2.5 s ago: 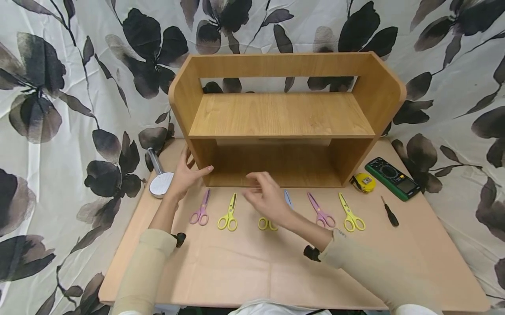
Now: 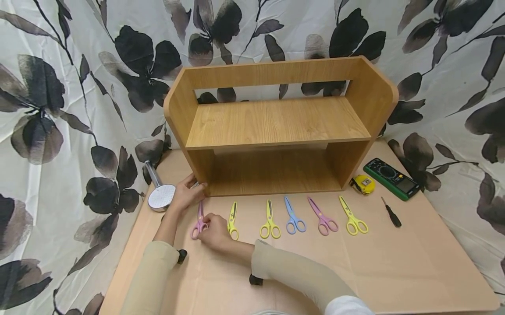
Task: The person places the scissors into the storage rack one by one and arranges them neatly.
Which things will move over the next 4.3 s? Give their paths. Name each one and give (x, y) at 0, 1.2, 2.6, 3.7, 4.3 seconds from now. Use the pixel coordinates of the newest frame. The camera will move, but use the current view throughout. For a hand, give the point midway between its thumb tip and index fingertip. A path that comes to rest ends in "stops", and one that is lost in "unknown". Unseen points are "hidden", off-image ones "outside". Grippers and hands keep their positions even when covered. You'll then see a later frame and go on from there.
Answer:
pink scissors: (200, 221) (211, 208) (201, 127) (199, 131) (200, 131)
right hand: (198, 231) (212, 218) (198, 131) (200, 142) (199, 141)

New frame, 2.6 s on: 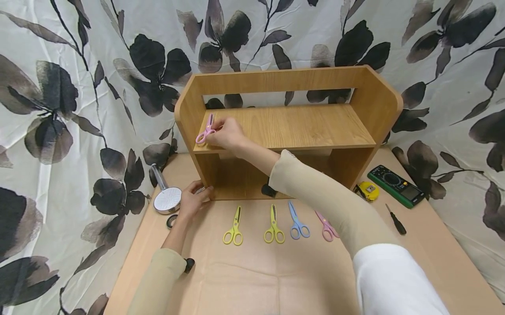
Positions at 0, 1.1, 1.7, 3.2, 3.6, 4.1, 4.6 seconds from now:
right hand: (207, 134) (208, 146) (207, 144) (232, 238) (233, 237) (234, 236) (237, 234)

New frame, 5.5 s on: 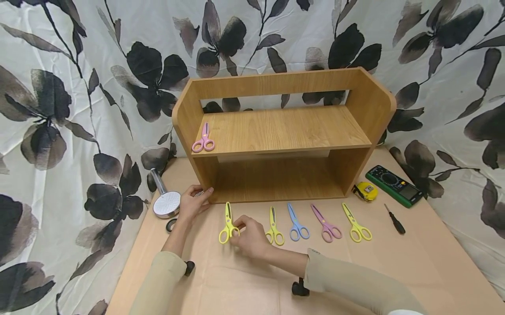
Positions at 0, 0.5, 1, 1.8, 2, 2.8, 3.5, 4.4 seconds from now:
yellow scissors: (229, 226) (225, 205) (220, 168) (230, 136) stops
right hand: (231, 235) (226, 215) (223, 180) (231, 142) (231, 140) (231, 141) (234, 142) (248, 166)

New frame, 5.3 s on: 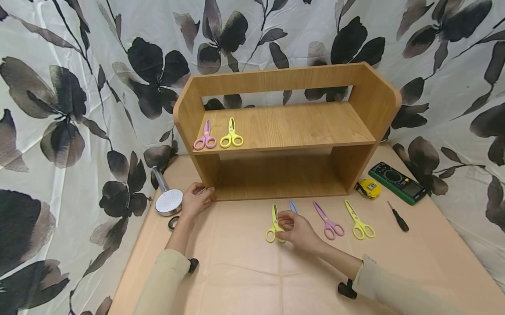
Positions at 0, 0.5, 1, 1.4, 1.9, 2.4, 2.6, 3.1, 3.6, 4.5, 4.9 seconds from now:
yellow scissors: (275, 226) (275, 227) (275, 226) (273, 225) (273, 226) (273, 228) (273, 228) (269, 219) (262, 198) (259, 127) (258, 129)
right hand: (276, 226) (276, 233) (277, 234) (276, 231) (276, 232) (276, 236) (276, 236) (271, 229) (266, 209) (258, 134) (259, 134)

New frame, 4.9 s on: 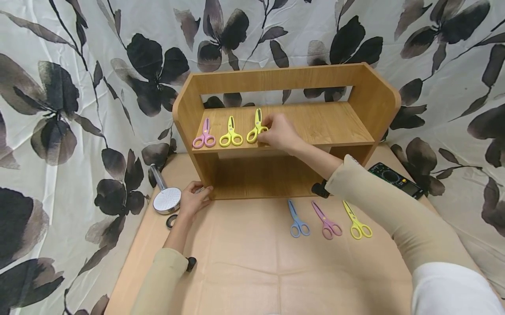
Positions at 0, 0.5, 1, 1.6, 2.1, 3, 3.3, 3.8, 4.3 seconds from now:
right hand: (259, 133) (263, 135) (265, 134) (264, 137) (270, 142) (297, 198) (300, 213) (303, 227) (303, 227)

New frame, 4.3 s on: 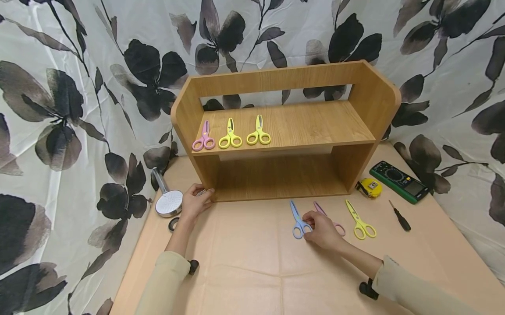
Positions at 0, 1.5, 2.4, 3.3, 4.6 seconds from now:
blue scissors: (299, 222) (298, 224) (291, 205) (293, 142) (284, 130)
right hand: (303, 231) (302, 231) (293, 214) (296, 150) (289, 134)

